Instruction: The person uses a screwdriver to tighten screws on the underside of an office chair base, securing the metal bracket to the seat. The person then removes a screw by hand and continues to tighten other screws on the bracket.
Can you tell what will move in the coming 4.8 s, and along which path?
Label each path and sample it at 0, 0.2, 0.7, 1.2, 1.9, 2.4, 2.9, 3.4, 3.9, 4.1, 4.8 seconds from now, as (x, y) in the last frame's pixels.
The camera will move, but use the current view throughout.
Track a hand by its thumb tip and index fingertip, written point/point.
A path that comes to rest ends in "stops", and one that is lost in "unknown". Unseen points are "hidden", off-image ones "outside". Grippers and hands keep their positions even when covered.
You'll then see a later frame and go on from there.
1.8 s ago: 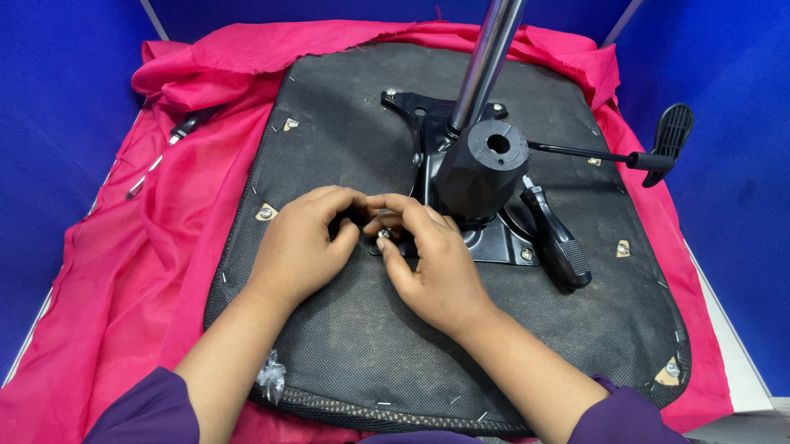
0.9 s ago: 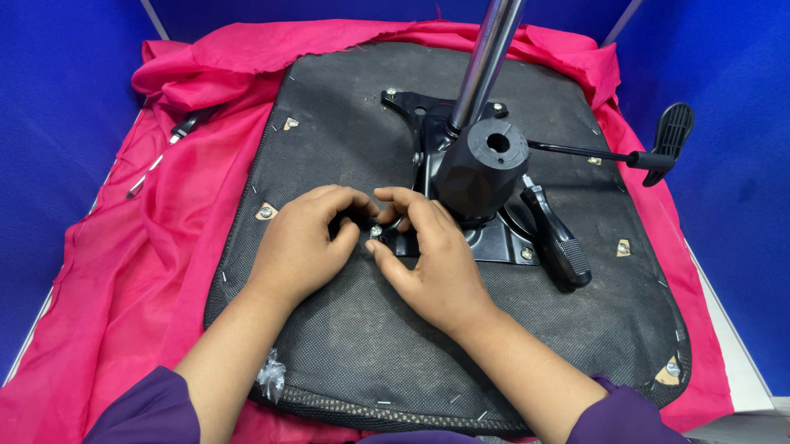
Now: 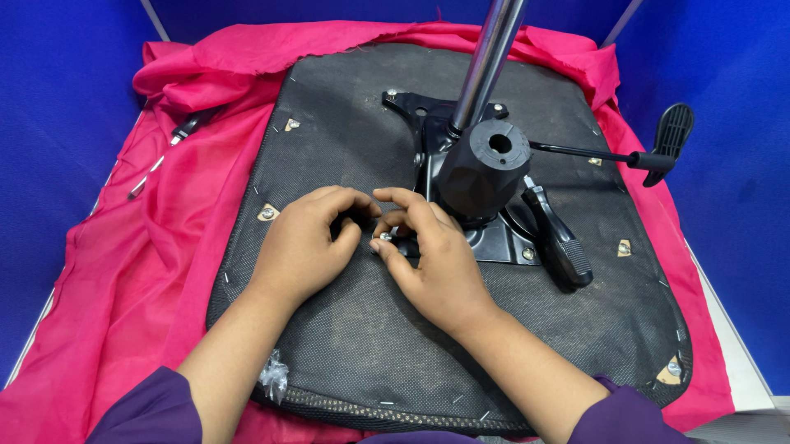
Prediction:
left hand: (353, 224)/(370, 209) (353, 223)/(370, 207) (352, 224)/(367, 208) (354, 225)/(371, 210) (354, 223)/(371, 211) (354, 222)/(369, 209) (353, 225)/(369, 212) (353, 225)/(368, 209) (355, 226)/(371, 211) (372, 241)/(379, 211) (384, 246)/(380, 220)
right hand: (376, 246)/(381, 195) (378, 243)/(377, 197) (373, 250)/(377, 223) (369, 257)/(375, 234) (376, 250)/(370, 235) (375, 247)/(371, 221) (384, 246)/(371, 235) (375, 247)/(375, 227) (390, 243)/(382, 234) (398, 233)/(386, 221) (388, 241)/(387, 225)

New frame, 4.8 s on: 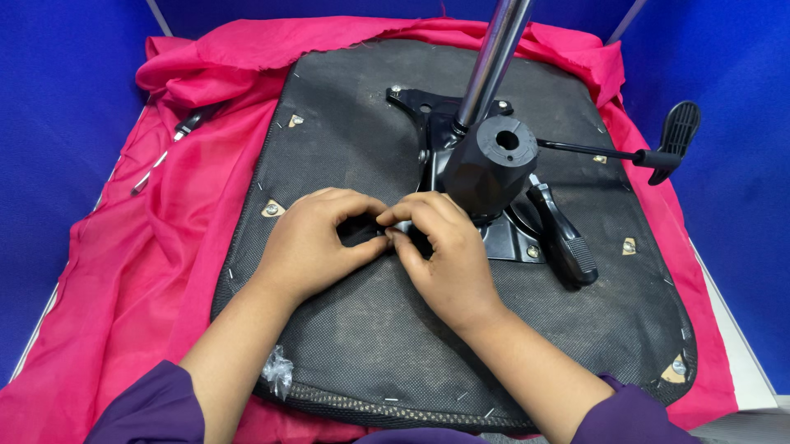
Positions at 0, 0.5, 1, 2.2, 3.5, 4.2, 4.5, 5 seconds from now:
black-handled screwdriver: (558, 229) (558, 229) (558, 229) (589, 232) (737, 209) outside outside outside
silver screw: (389, 231) (368, 208) (347, 186) hidden (357, 174) stops
left hand: (387, 242)/(382, 216) (392, 254)/(380, 219) (354, 189)/(352, 174) (407, 228)/(408, 172) (528, 259)/(549, 209) (557, 257)/(546, 229) (548, 256)/(537, 241) (550, 258)/(534, 245)
right hand: (391, 237)/(390, 221) (395, 235)/(390, 217) (497, 228)/(492, 221) (581, 252)/(615, 216) (666, 200)/outside (638, 159)/outside (624, 161)/(786, 32) (687, 91)/(739, 39)

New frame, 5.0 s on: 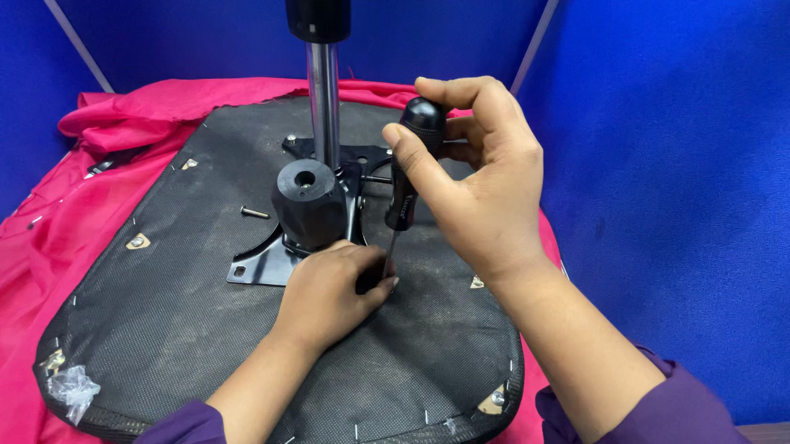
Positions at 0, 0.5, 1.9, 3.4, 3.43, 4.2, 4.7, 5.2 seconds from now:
black-handled screwdriver: (409, 179) (401, 186) (404, 195) (413, 188) (414, 188) (401, 187) (403, 187) (410, 181)
right hand: (390, 131)/(419, 91) (381, 139)/(397, 97) (418, 125)/(403, 105) (434, 125)/(435, 106) (431, 126)/(436, 106) (368, 162)/(401, 126) (370, 156)/(401, 124) (382, 141)/(398, 131)

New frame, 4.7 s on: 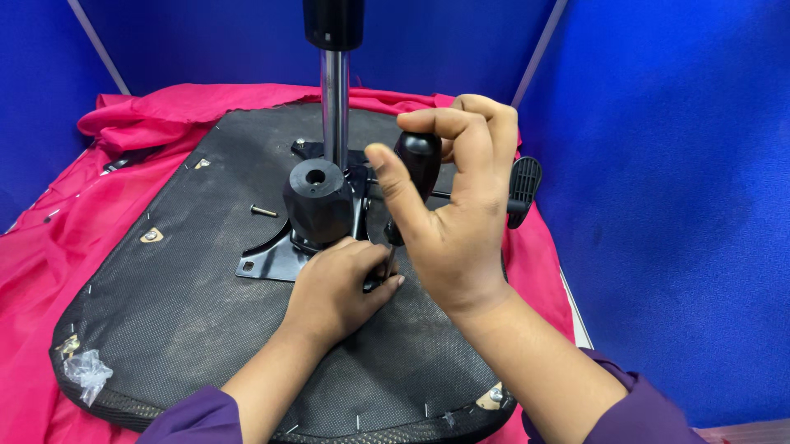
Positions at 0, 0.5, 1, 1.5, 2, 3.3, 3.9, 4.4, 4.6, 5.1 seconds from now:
black-handled screwdriver: (415, 183) (422, 178) (409, 178) (412, 179) (420, 178) (401, 197) (418, 177) (403, 187) stops
right hand: (384, 154)/(415, 125) (395, 140)/(411, 132) (374, 143)/(399, 122) (384, 145)/(401, 128) (393, 140)/(405, 129) (394, 141)/(409, 127) (448, 138)/(435, 107) (418, 142)/(411, 114) (411, 136)/(414, 111) (418, 126)/(418, 114)

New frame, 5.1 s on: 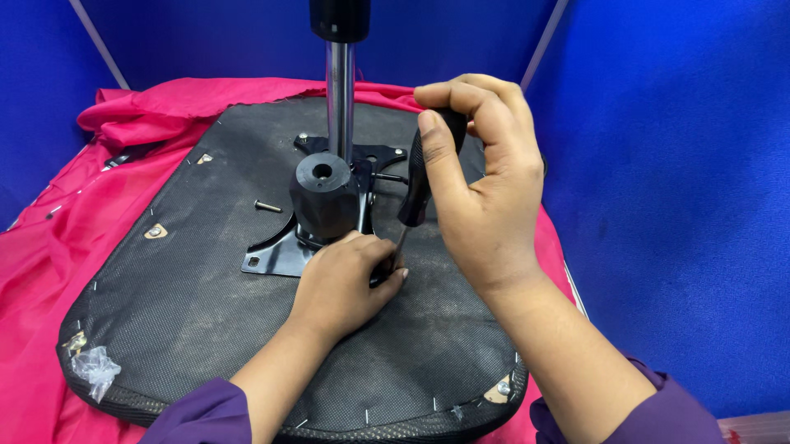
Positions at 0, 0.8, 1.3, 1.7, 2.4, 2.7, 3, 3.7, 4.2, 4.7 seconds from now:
black-handled screwdriver: (418, 185) (414, 187) (406, 194) (385, 205) (396, 195) (400, 192) (416, 185) (429, 188) (452, 181) (445, 165)
left hand: (403, 275)/(388, 268) (404, 274)/(391, 267) (405, 279)/(394, 268) (406, 279)/(393, 273) (404, 279)/(391, 273) (404, 279)/(390, 273) (405, 279)/(390, 272) (368, 190)/(387, 142) (424, 35)/(442, 5) (483, 73)/(515, 130)
right hand: (430, 119)/(430, 106) (393, 117)/(406, 93) (417, 135)/(407, 130) (378, 148)/(369, 144) (373, 126)/(377, 108) (408, 115)/(387, 101) (433, 96)/(415, 132) (435, 102)/(426, 36) (483, 69)/(475, 32) (549, 64)/(520, 31)

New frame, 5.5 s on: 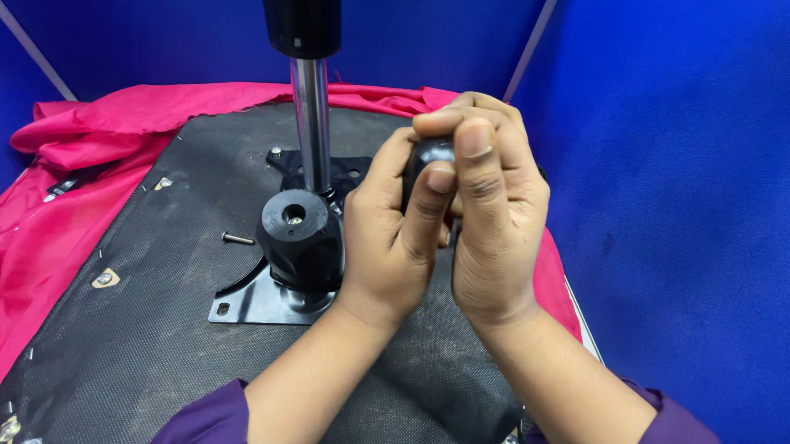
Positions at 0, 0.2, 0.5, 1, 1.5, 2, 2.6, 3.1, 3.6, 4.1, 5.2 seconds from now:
black-handled screwdriver: (426, 173) (421, 188) (429, 201) (409, 210) (431, 213) (411, 235) (402, 233) (388, 218) (391, 235) (377, 237) (383, 228)
left hand: (445, 171)/(455, 141) (447, 208)/(429, 147) (456, 223)/(440, 176) (414, 274)/(408, 272) (396, 317)/(389, 289) (396, 319)/(389, 302) (396, 319)/(387, 307) (390, 318)/(389, 285) (387, 316)/(388, 289) stops
right hand: (482, 143)/(433, 137) (449, 145)/(438, 147) (450, 129)/(450, 139) (442, 140)/(422, 123) (444, 169)/(459, 113) (425, 182)/(426, 146) (380, 176)/(406, 139) (359, 169)/(396, 139) (380, 173)/(417, 148) (348, 191)/(380, 165) (393, 198)/(441, 123)

